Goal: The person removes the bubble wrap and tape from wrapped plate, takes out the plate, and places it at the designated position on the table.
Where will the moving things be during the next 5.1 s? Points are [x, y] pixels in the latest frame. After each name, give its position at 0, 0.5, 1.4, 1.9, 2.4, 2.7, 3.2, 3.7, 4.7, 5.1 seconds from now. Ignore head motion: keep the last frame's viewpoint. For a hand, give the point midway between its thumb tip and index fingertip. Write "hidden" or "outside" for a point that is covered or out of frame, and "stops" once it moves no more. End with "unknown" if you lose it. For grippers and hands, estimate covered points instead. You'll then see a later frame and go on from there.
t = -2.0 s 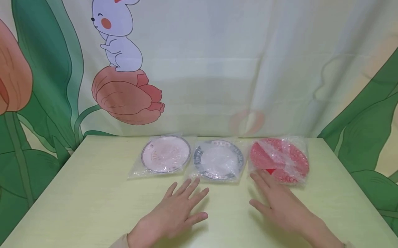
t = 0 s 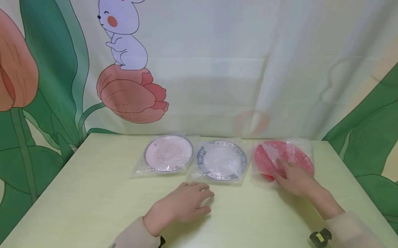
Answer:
red plate in bubble wrap: [283, 162] [285, 174] [276, 197] [273, 206] [263, 213] [260, 211] [255, 206] [245, 209] [238, 211] [236, 211]
left hand: [206, 194] [206, 193] [207, 193] [209, 194] [211, 191] [210, 189] [212, 186] [225, 201] [216, 204] [215, 200]
right hand: [261, 162] [264, 176] [261, 198] [256, 208] [249, 213] [243, 213] [234, 204] [222, 203] [234, 217] [230, 221]

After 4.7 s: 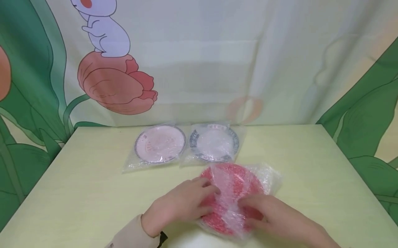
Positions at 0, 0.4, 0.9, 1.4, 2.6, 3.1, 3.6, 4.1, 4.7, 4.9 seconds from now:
left hand: [210, 193] [209, 189] [215, 208] [219, 213] [218, 215] [216, 211] [215, 208] [216, 208] [214, 207] [213, 214]
right hand: [229, 204] [225, 209] [220, 214] [220, 212] [218, 211] [220, 212] stops

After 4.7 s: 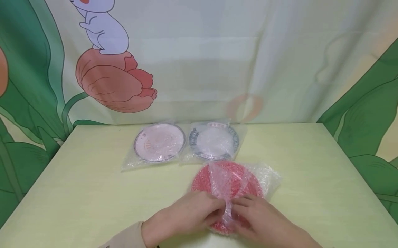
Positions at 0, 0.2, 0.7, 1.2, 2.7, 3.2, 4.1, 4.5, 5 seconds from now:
left hand: [213, 206] [213, 212] [217, 217] [215, 213] [220, 226] [218, 220] [221, 198] [219, 197] [219, 196]

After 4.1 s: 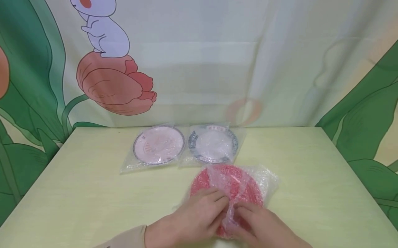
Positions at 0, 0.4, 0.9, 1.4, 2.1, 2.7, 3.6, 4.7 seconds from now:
left hand: [220, 201] [218, 201] [217, 199] [218, 193] [218, 187] [208, 167] [217, 191] [209, 179]

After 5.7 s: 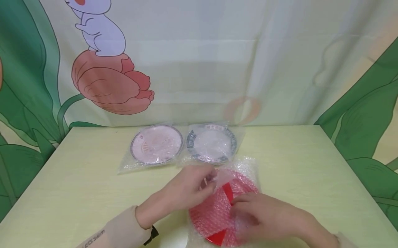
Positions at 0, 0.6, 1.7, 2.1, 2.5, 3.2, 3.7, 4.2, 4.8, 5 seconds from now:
left hand: [209, 178] [216, 202] [231, 173] [232, 175] [233, 177] [233, 172] [227, 164] [216, 170] [206, 191] [207, 188]
right hand: [224, 213] [235, 206] [229, 205] [228, 205] [228, 206] [226, 208] [227, 207] stops

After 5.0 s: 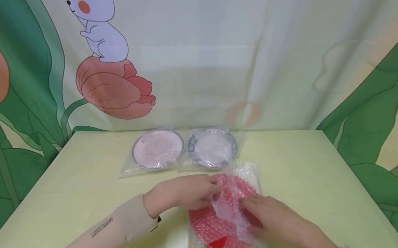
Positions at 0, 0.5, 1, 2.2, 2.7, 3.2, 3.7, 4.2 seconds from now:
left hand: [208, 193] [206, 185] [196, 177] [210, 196] [209, 184] [191, 169] [183, 159] [181, 169]
right hand: [230, 210] [229, 210] [231, 212] [225, 219] [222, 227] [223, 231] [220, 223] [220, 223]

